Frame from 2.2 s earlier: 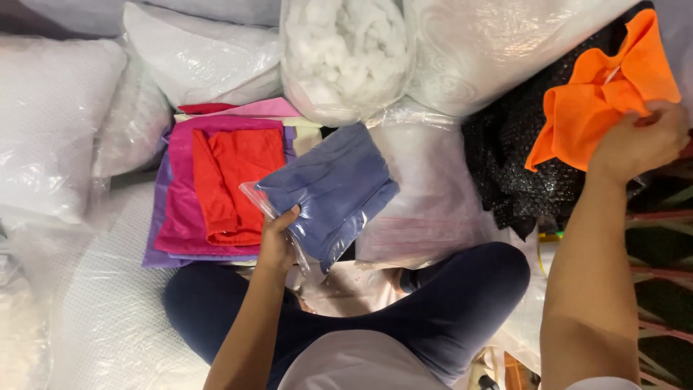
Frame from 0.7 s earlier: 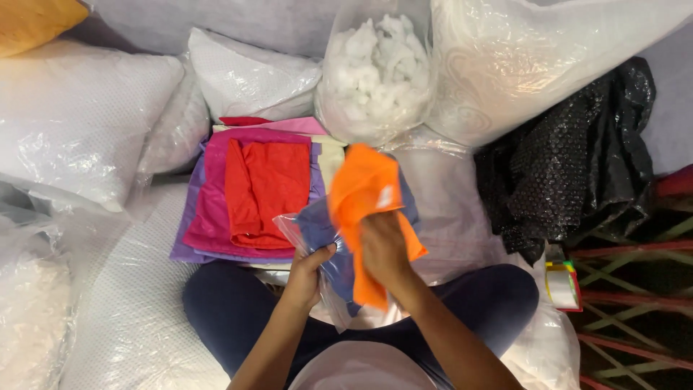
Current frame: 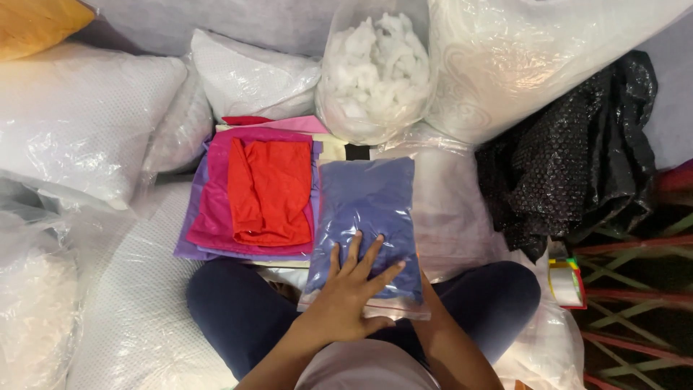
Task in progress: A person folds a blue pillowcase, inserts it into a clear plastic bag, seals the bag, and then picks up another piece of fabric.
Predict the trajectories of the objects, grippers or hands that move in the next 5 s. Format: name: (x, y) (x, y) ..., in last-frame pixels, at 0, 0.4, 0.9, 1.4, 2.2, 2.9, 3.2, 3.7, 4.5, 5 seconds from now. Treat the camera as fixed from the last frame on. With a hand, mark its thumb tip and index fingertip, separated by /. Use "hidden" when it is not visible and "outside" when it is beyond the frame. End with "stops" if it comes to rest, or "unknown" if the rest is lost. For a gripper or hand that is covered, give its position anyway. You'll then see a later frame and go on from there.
blue pillowcase in clear plastic bag: (366, 236) (351, 244) (363, 256) (331, 206) (310, 206) (311, 197) (308, 199) (313, 200) (304, 201) (320, 231)
orange cloth: (397, 235) (411, 245) (363, 216) (342, 238) (415, 271) (365, 301) (360, 290) (367, 286) (365, 221) (349, 222)
left hand: (382, 311)/(396, 258) (325, 251)/(319, 237) (358, 268)/(349, 247) (332, 233)/(311, 207) (360, 264)/(366, 226) (353, 237)/(355, 212) (352, 237)/(353, 212) (328, 208)/(322, 182) (286, 212)/(256, 209) (319, 237)/(304, 216)
right hand: (400, 198)/(397, 196) (402, 216)/(402, 217) (377, 227)/(360, 201) (351, 249)/(336, 239) (427, 250)/(428, 238) (360, 264)/(355, 265) (362, 253)/(359, 252) (389, 243)/(375, 248) (365, 223)/(375, 214) (347, 248)/(350, 240)

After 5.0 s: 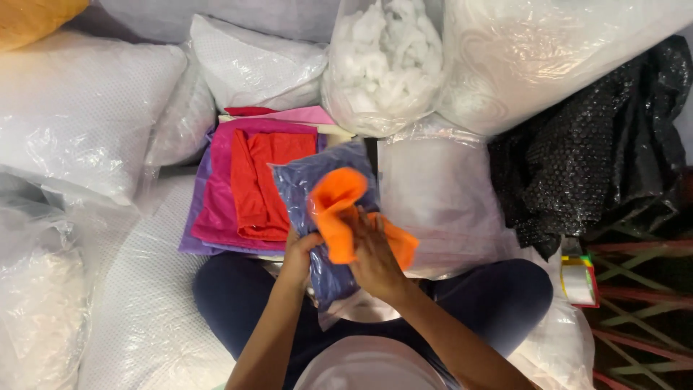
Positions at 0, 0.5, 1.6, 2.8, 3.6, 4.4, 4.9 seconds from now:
blue pillowcase in clear plastic bag: (322, 225) (341, 199) (314, 224) (350, 214) (332, 203) (351, 241) (302, 195)
orange cloth: (352, 217) (330, 241) (418, 215) (384, 292) (390, 220) (393, 198) (368, 222)
left hand: (321, 232)/(306, 209) (340, 249)/(327, 215) (307, 232)/(290, 200) (340, 241)/(319, 192) (326, 231)/(293, 194) (357, 263)/(329, 201) (302, 217)/(266, 184)
right hand: (350, 243)/(353, 234) (329, 255)/(307, 251) (420, 219)/(424, 219) (371, 223)/(382, 198) (364, 258)/(350, 240) (353, 200)/(347, 175) (355, 259)/(344, 239)

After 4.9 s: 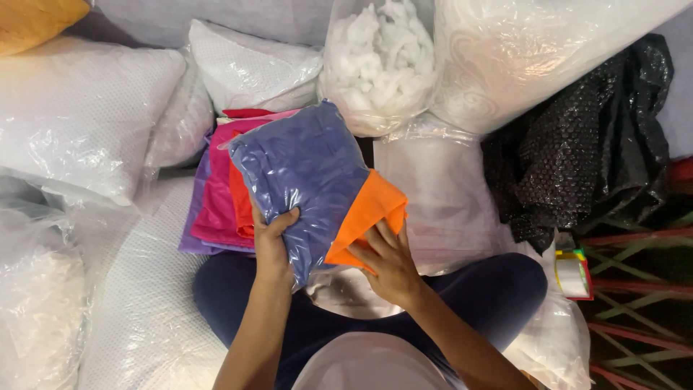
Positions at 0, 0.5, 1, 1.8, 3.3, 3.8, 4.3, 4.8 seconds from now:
blue pillowcase in clear plastic bag: (303, 190) (339, 178) (310, 203) (322, 248) (340, 221) (277, 183) (310, 210) (329, 210)
orange cloth: (368, 217) (391, 251) (356, 229) (374, 197) (384, 197) (367, 212) (466, 200) (612, 104)
left hand: (303, 210)/(268, 179) (318, 215)/(287, 184) (313, 226)/(265, 179) (313, 223)/(293, 184) (349, 250)/(338, 227) (257, 210)/(268, 193) (272, 218)/(281, 205) (288, 214)/(298, 204)
right hand: (356, 253)/(344, 234) (427, 217)/(394, 207) (331, 259)/(328, 225) (367, 168)/(359, 151) (369, 203)/(360, 179) (373, 247)/(356, 240) (528, 181)/(533, 169) (673, 92)/outside

